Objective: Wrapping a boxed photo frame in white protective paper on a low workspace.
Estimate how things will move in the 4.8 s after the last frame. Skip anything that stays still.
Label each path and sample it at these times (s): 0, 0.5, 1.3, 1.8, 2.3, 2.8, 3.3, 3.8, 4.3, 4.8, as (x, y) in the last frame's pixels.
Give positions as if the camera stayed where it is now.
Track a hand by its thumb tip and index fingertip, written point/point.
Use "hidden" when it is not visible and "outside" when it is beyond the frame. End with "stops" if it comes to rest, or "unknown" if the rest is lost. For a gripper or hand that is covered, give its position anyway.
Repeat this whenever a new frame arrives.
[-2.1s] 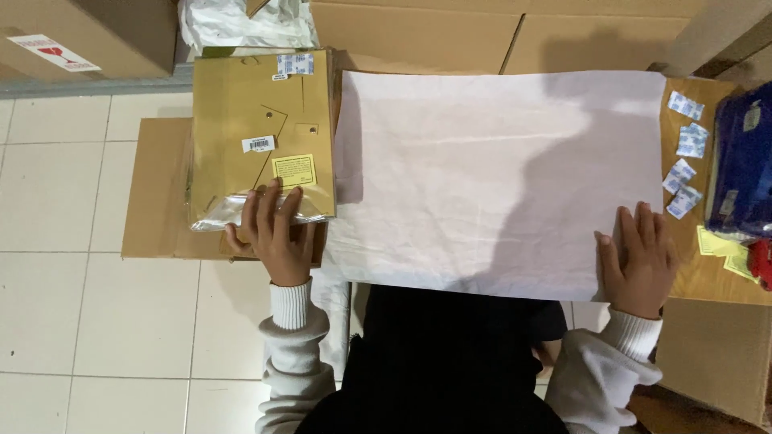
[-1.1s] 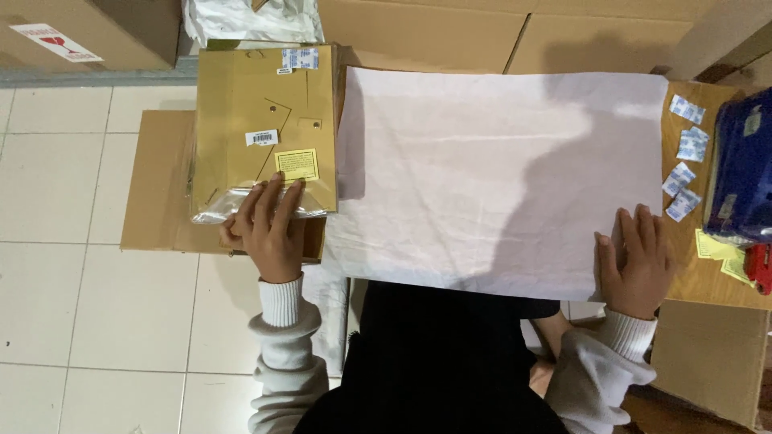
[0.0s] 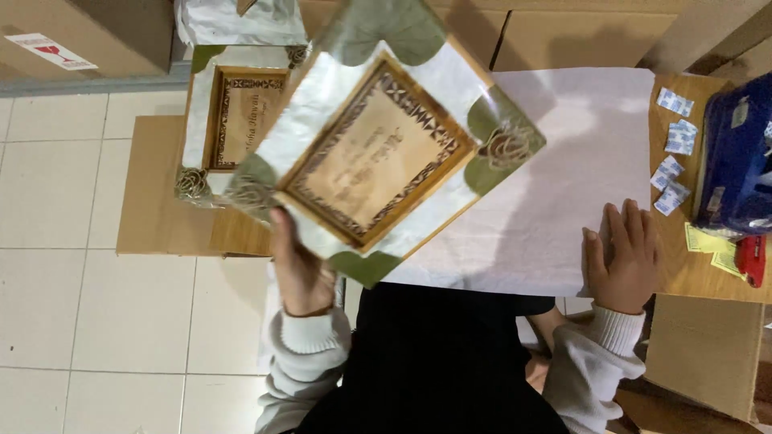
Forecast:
plastic-wrapped photo frame with green corners: (379, 147) (431, 197) (440, 245) (457, 282) (522, 229) (496, 174) (478, 171) stops
left hand: (274, 216)/(291, 177) (343, 216)/(360, 193) (366, 221)/(376, 208) (378, 233)/(391, 227) (366, 220)/(387, 205) (430, 247)/(427, 215) (427, 245)/(418, 203) (397, 227)/(374, 189) (415, 211)/(415, 174) (419, 214)/(413, 177)
right hand: (590, 233)/(609, 208) (612, 236)/(622, 217) (612, 244)/(613, 247) (616, 263)/(619, 228) (606, 245)/(636, 228) (549, 245)/(572, 245) (529, 242)/(551, 217) (553, 230)/(563, 197) (501, 252)/(522, 202) (498, 259)/(515, 223)

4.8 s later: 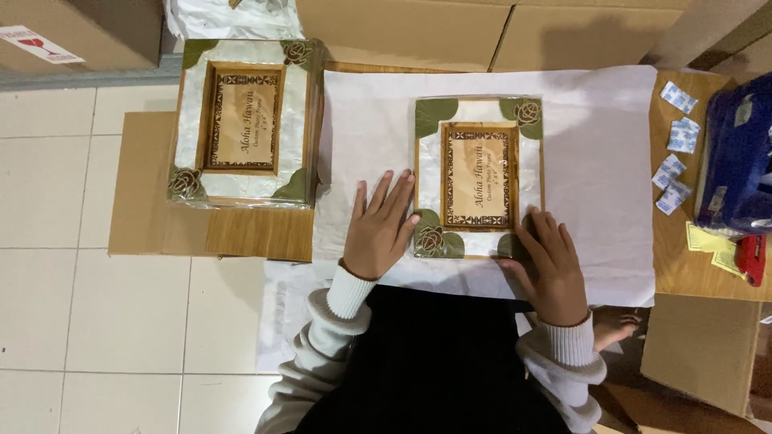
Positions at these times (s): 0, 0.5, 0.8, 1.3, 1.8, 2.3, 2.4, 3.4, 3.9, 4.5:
left hand: (419, 216)/(413, 178) (415, 217)/(413, 180) (416, 216)/(412, 180) (702, 282)/(727, 292) (502, 206)/(499, 214) (402, 159)/(410, 161) (392, 162)/(400, 162) (457, 213)/(445, 170) (417, 281)/(403, 220) (407, 286)/(409, 272)
right hand: (498, 261)/(516, 224) (525, 244)/(540, 210) (545, 238)/(562, 202) unknown

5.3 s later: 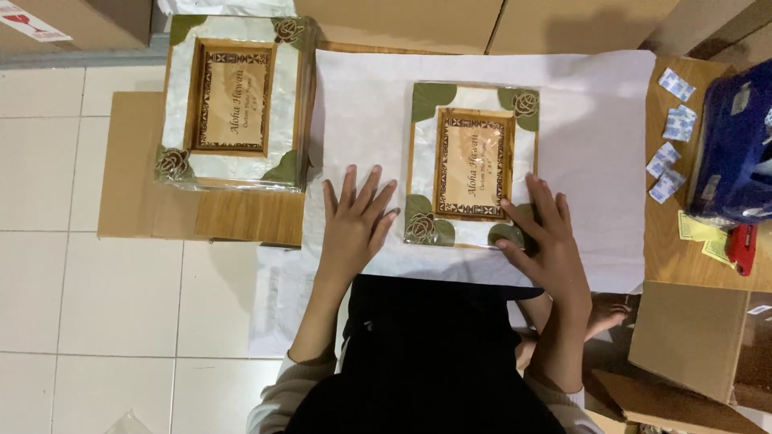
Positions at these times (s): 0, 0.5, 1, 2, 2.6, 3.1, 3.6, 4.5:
white wrapping paper sheet: (478, 168) (478, 168) (476, 167) (480, 156) (479, 157) (479, 155) (485, 149) (486, 147)
left hand: (396, 212)/(396, 184) (399, 217)/(394, 193) (406, 274)/(411, 253) (357, 237)/(351, 239) (319, 224)/(316, 235) (455, 264)/(474, 247) (485, 253)/(498, 237) (486, 252)/(498, 235)
right hand: (493, 242)/(499, 204) (496, 247)/(520, 202) (536, 276)/(537, 254) (556, 247)/(559, 244) (600, 237)/(617, 247) (601, 233)/(623, 244) (570, 256)/(580, 229) (540, 264)/(559, 228)

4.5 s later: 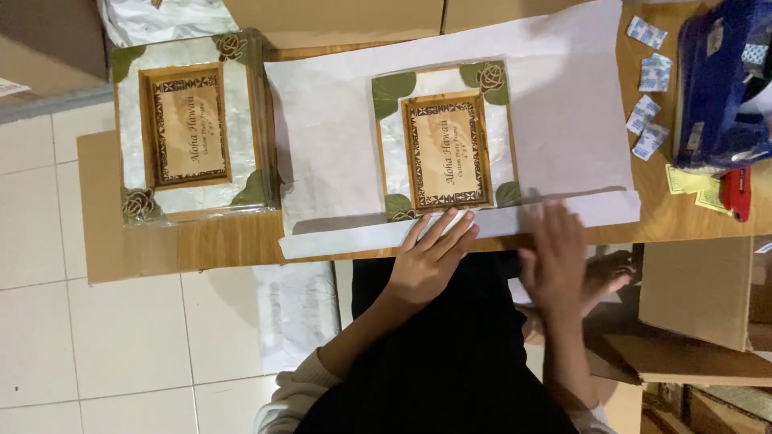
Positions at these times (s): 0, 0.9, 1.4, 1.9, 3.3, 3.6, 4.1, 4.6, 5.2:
white wrapping paper sheet: (452, 139) (452, 137) (451, 137) (450, 139) (453, 153) (453, 154) (462, 152) stops
left hand: (472, 244)/(480, 226) (460, 248)/(465, 222) (345, 260)/(329, 229) (360, 248)/(345, 223) (455, 245)/(464, 231) (457, 240)/(467, 229) (441, 189)/(449, 171) (384, 77)/(387, 43) (323, 89)/(358, 60)
right hand: (528, 247)/(542, 207) (479, 249)/(476, 211) (483, 245)/(476, 212) (484, 243)/(476, 214) (444, 78)/(440, 77) (432, 120)/(441, 90) (440, 122)/(446, 80) stops

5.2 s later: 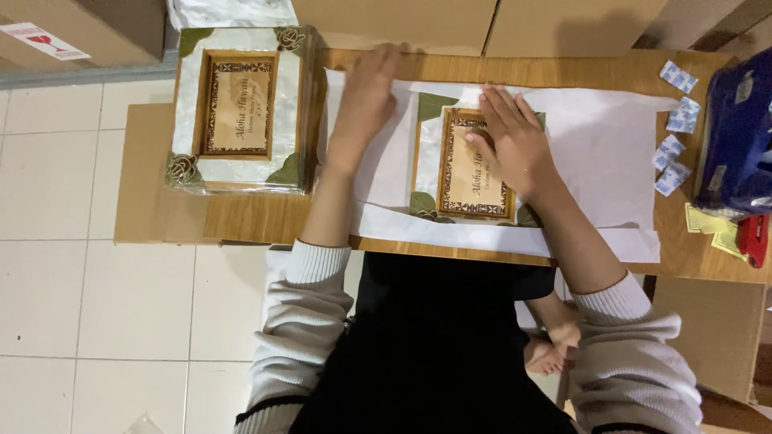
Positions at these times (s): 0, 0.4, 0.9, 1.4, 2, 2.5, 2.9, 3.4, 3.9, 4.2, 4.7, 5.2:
left hand: (365, 90)/(402, 68) (455, 118)/(460, 82) (459, 126)/(459, 90) (466, 161)/(469, 143) (450, 227)/(437, 223) (448, 222)/(449, 212) (385, 99)/(401, 59) (355, 86)/(374, 59) (422, 121)/(418, 76) (401, 97)/(367, 66) (457, 126)/(459, 90) (466, 131)/(456, 92)
right hand: (469, 134)/(481, 98) (471, 134)/(483, 96) (472, 137)/(496, 86) (474, 138)/(495, 90) (468, 139)/(472, 97) (428, 143)/(469, 104) (425, 141)/(468, 99) (428, 141)/(469, 99) (429, 141)/(469, 100) (429, 141)/(469, 99) (443, 141)/(468, 98) (524, 126)/(544, 81)

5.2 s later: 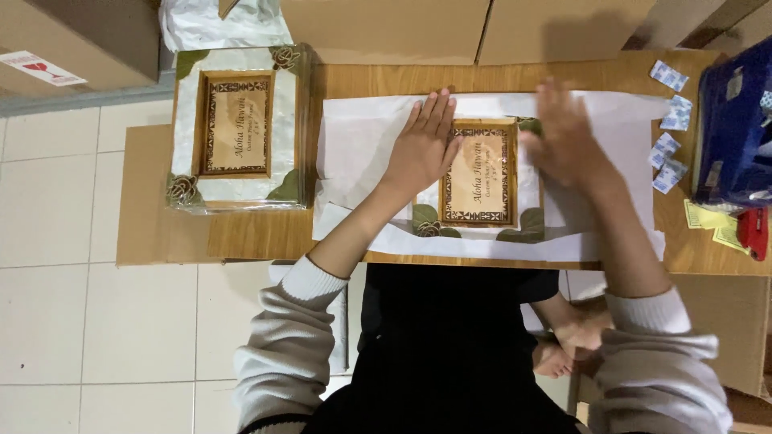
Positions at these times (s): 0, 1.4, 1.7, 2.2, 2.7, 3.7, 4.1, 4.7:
plastic-wrapped photo frame with green corners: (478, 172) (478, 172) (478, 172) (478, 172) (478, 172) (479, 180) (490, 219) (491, 221)
white wrapping paper sheet: (484, 176) (486, 173) (487, 174) (486, 173) (485, 173) (486, 179) (492, 216) (495, 218)
left hand: (462, 138)/(451, 99) (458, 133)/(455, 99) (460, 133)/(459, 100) (460, 134)/(454, 100) (462, 135)/(453, 106) (473, 111)/(493, 84) (465, 139)/(450, 141) (487, 129)/(491, 132)
right hand: (520, 131)/(537, 85) (625, 87)/(638, 84) (634, 78)/(657, 55) (610, 124)/(649, 78) (484, 238)/(491, 230) (530, 254)/(532, 244) (584, 236)/(582, 235) (588, 229)/(600, 220)

